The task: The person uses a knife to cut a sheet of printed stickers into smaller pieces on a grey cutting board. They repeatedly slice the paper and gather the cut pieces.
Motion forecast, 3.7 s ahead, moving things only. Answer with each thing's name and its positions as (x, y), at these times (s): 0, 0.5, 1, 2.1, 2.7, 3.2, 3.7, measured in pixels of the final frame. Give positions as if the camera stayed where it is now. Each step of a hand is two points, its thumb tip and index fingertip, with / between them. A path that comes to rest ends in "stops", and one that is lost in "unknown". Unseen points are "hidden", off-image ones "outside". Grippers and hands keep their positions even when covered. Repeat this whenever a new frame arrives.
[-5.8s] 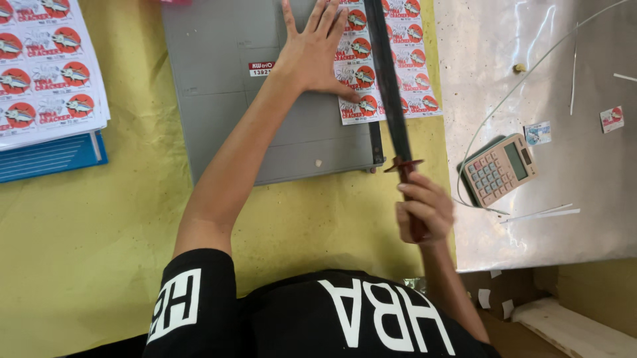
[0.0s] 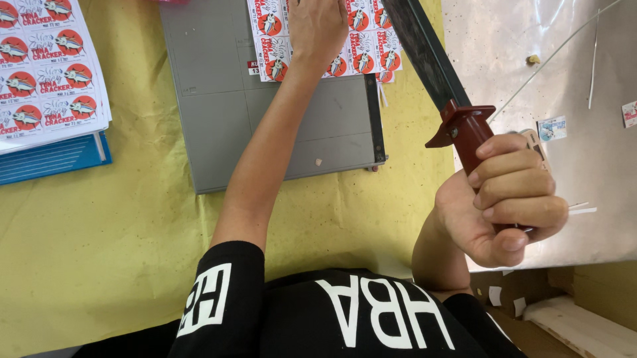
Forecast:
paper cutter blade arm with dark red handle: (450, 99) (442, 116) (412, 138) (400, 148) (461, 91) (448, 105) (447, 105)
sheet of red and white tuna cracker stickers: hidden hidden (319, 34) (315, 35) (328, 34) (339, 33) (339, 32)
right hand: (520, 236)/(495, 209) (445, 214)/(466, 205) (407, 205)/(416, 204) (394, 210)/(404, 204) (536, 178)/(531, 170) (489, 193)/(487, 189) (485, 190)/(485, 186)

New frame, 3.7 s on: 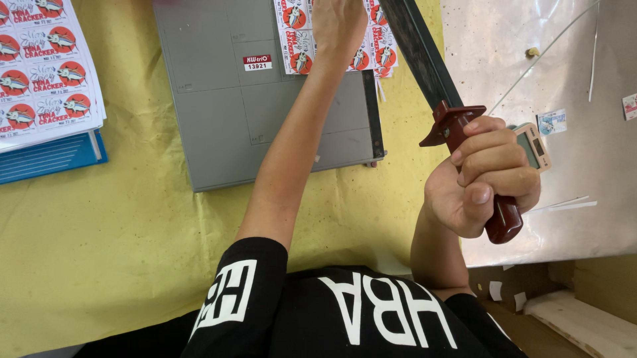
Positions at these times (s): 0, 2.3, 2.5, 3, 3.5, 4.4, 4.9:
paper cutter blade arm with dark red handle: (444, 99) (465, 74) (463, 82) (450, 93) (416, 125) (403, 137) (407, 138)
sheet of red and white tuna cracker stickers: (336, 28) hidden (362, 30) (363, 26) (363, 26) (362, 27) (350, 29)
right hand: (482, 185)/(483, 181) (601, 270)/(541, 176) (571, 252)/(528, 183) (522, 233)/(493, 192) (428, 221)/(432, 207) (395, 196)/(404, 197) (399, 213)/(412, 195)

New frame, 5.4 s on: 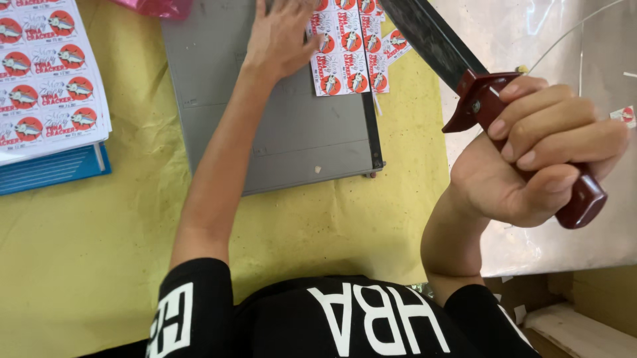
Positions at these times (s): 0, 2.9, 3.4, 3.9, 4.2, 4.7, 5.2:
paper cutter blade arm with dark red handle: (466, 77) (400, 145) (405, 145) (444, 107) (419, 127) (406, 140) (450, 91)
sheet of red and white tuna cracker stickers: (336, 48) hidden (354, 36) (335, 15) (338, 3) (336, 4) (338, 8)
right hand: (574, 179)/(547, 149) (399, 210)/(404, 210) (399, 212)/(411, 204) (493, 195)/(488, 188) (436, 207)/(437, 204) (410, 214)/(412, 213) (501, 182)/(509, 174)

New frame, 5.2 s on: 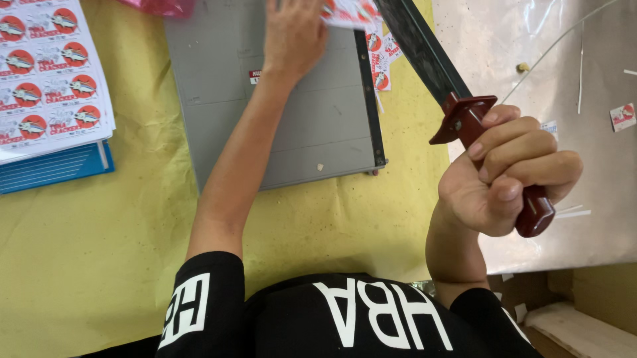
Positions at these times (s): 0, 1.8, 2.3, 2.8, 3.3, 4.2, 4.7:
paper cutter blade arm with dark red handle: (453, 94) (440, 104) (469, 77) (461, 77) stops
bunch of cut sticker strips: (379, 62) (379, 62) (379, 62) (379, 62) (379, 62) (398, 84) (429, 28)
left hand: (323, 23)/outside (330, 29)/(329, 5) (343, 58)/(365, 33) (331, 39)/(340, 16) (310, 19)/(322, 5) (351, 79)/(348, 76) (386, 150)/(384, 129)
right hand: (505, 187)/(513, 178) (479, 202)/(494, 172) (556, 159)/(564, 131) (509, 85)/(524, 47) (409, 27)/(419, 13) (398, 90)/(405, 62) (436, 36)/(435, 14)

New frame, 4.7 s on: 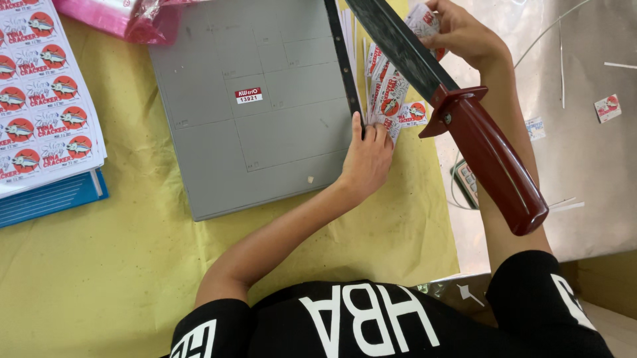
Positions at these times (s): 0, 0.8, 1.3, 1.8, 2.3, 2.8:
bunch of cut sticker strips: (416, 35) (508, 14) (427, 99) (430, 108) (426, 119) (418, 164)
small pile of cut sticker pieces: (388, 104) (390, 106) (397, 107) (400, 120) (395, 116) (394, 119)
left hand: (383, 156)/(379, 135) (388, 160)/(382, 135) (397, 132)/(375, 83) (396, 112)/(405, 89) (388, 116)/(397, 80) (387, 106)/(404, 79)
right hand: (425, 40)/(423, 18) outside (430, 87)/(434, 80) (449, 92)/(451, 80) (441, 107)/(442, 90) (416, 165)/(429, 141)

